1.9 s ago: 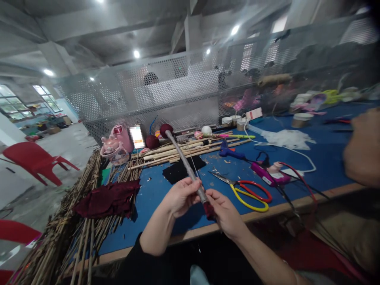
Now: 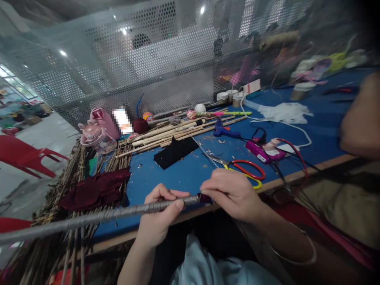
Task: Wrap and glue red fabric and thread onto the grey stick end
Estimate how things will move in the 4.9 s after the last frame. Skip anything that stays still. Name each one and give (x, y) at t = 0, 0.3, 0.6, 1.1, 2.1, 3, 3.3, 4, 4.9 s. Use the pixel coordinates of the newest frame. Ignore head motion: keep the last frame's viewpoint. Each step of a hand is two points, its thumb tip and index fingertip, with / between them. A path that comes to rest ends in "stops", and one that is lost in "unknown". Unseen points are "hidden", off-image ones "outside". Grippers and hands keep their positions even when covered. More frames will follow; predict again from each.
grey wrapped stick with dark red fabric ends: (83, 219) (77, 222) (79, 216) (80, 223) (81, 217) (104, 206) (108, 200) (104, 204) (108, 223)
thin grey thread: (205, 154) (203, 164) (204, 156) (204, 163) (192, 156) (189, 159) (187, 162) (195, 158) (205, 161)
left hand: (184, 198)/(172, 199) (178, 195)/(167, 197) (181, 199)/(169, 201) (177, 194)/(167, 197) (178, 204)/(168, 203) (177, 198)/(168, 198) (176, 189)/(168, 189) (194, 192)/(186, 198) (200, 215)/(193, 210)
right hand: (204, 192)/(200, 197) (197, 207)/(195, 213) (202, 198)/(197, 201) (194, 212)/(193, 217) (190, 194)/(189, 197) (189, 193)/(189, 197) (192, 197)/(188, 191) (193, 193)/(190, 187) (209, 214)/(206, 210)

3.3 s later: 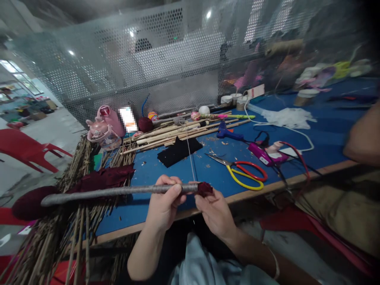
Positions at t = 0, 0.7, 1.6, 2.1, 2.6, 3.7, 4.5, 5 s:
grey wrapped stick with dark red fabric ends: (116, 192) (113, 194) (117, 212) (116, 211) (114, 209) (113, 201) (110, 201) (109, 202)
thin grey thread: (191, 160) (199, 156) (210, 159) (209, 156) (198, 161) (210, 159) (204, 150) (196, 152)
left hand: (181, 184)/(173, 184) (199, 187)/(190, 193) (203, 210)/(197, 205) (205, 210)/(198, 209) (200, 201)/(199, 189) (197, 186)/(197, 179) (197, 192)/(198, 187) (194, 194)/(196, 186)
right hand: (196, 192)/(192, 187) (197, 189)/(194, 183) (212, 208)/(210, 205) (212, 206)/(217, 204) (196, 202)/(199, 207) (205, 196)/(205, 207) (203, 178)/(201, 182) (194, 181)/(196, 182)

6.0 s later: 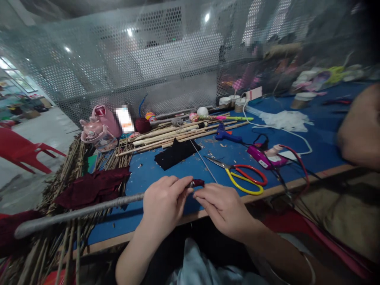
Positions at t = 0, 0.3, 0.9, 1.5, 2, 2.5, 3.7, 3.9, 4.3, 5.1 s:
grey wrapped stick with dark red fabric ends: (104, 205) (101, 209) (99, 211) (100, 212) (99, 210) (102, 208) (99, 208) (100, 205) stops
thin grey thread: (204, 162) (208, 159) (194, 160) (210, 157) (201, 162) (205, 156) (196, 154) (192, 157) (206, 154) (204, 158)
left hand: (191, 190)/(192, 179) (192, 194)/(191, 188) (191, 200)/(192, 189) (194, 201)/(194, 192) (191, 195)/(193, 183) (194, 196)/(196, 187) (193, 192)/(194, 183) (190, 185)/(192, 175) (193, 188)/(194, 181) (190, 186)/(192, 179)
right hand: (200, 200)/(193, 203) (203, 193)/(196, 194) (189, 192)/(190, 198) (207, 194)/(200, 197) (193, 196)/(194, 203) (203, 183)/(197, 187) (192, 181)/(193, 184) (189, 185)/(189, 190) (206, 182)/(200, 184) (202, 189)/(198, 193)

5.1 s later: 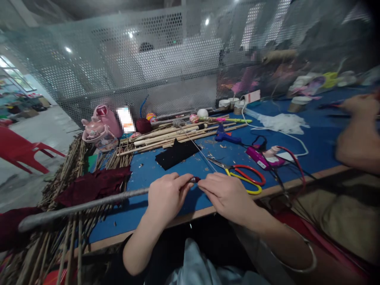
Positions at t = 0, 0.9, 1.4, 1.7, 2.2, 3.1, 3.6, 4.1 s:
grey wrapped stick with dark red fabric ends: (104, 199) (110, 215) (113, 221) (111, 218) (96, 188) (153, 171) (151, 169) (146, 161)
thin grey thread: (204, 158) (197, 163) (198, 163) (196, 162) (197, 162) (199, 161) (201, 163) (197, 155)
left hand: (191, 184)/(193, 178) (201, 211)/(203, 200) (191, 212)/(197, 200) (135, 226)/(139, 220) (128, 184)/(127, 186) (227, 197)/(211, 190) (214, 192)/(207, 189) (199, 171)/(202, 167)
right hand: (203, 187)/(198, 191) (205, 198)/(208, 208) (196, 201)/(204, 204) (194, 192)/(204, 195) unknown

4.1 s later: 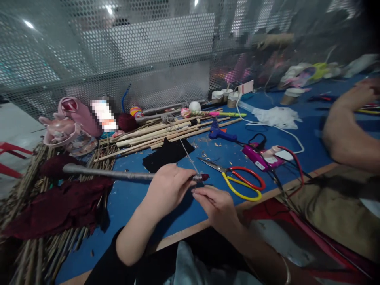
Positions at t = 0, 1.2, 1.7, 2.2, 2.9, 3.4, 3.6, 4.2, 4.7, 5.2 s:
blue hot glue gun: (218, 133) (218, 132) (221, 122) (266, 182) (241, 189) (242, 189) (243, 191) (225, 125) (255, 169) (243, 186)
thin grey thread: (189, 157) (198, 161) stops
left hand: (194, 183)/(197, 177) (199, 192)/(194, 186) (200, 193)/(203, 170) (200, 192)/(195, 184) stops
right hand: (196, 193)/(191, 194) (220, 138)/(218, 129) (220, 129)/(222, 121) (272, 193)/(274, 205) (250, 198)/(244, 205) (251, 201)/(249, 207) (252, 202)/(245, 205) (225, 139)/(228, 118) (255, 183)/(241, 174) (258, 197)/(243, 189)

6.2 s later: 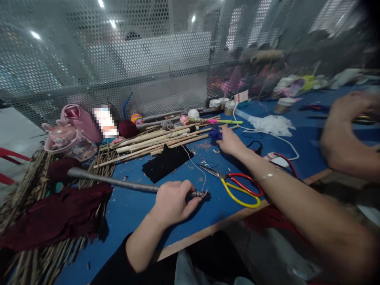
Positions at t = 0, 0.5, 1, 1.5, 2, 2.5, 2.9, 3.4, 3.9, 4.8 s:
thin grey thread: (198, 167) (196, 170) (197, 166) (197, 166) (194, 163) (200, 174) (203, 164) (192, 167) (202, 161) (205, 166)
right hand: (217, 142)/(219, 129) (217, 215)/(205, 202) (216, 139)/(216, 133) (210, 189)/(198, 187) (200, 181)/(199, 186) (207, 211)/(199, 212) (213, 191)/(206, 192) (198, 195)/(196, 198) (207, 194)/(204, 198) (220, 202)/(210, 203)

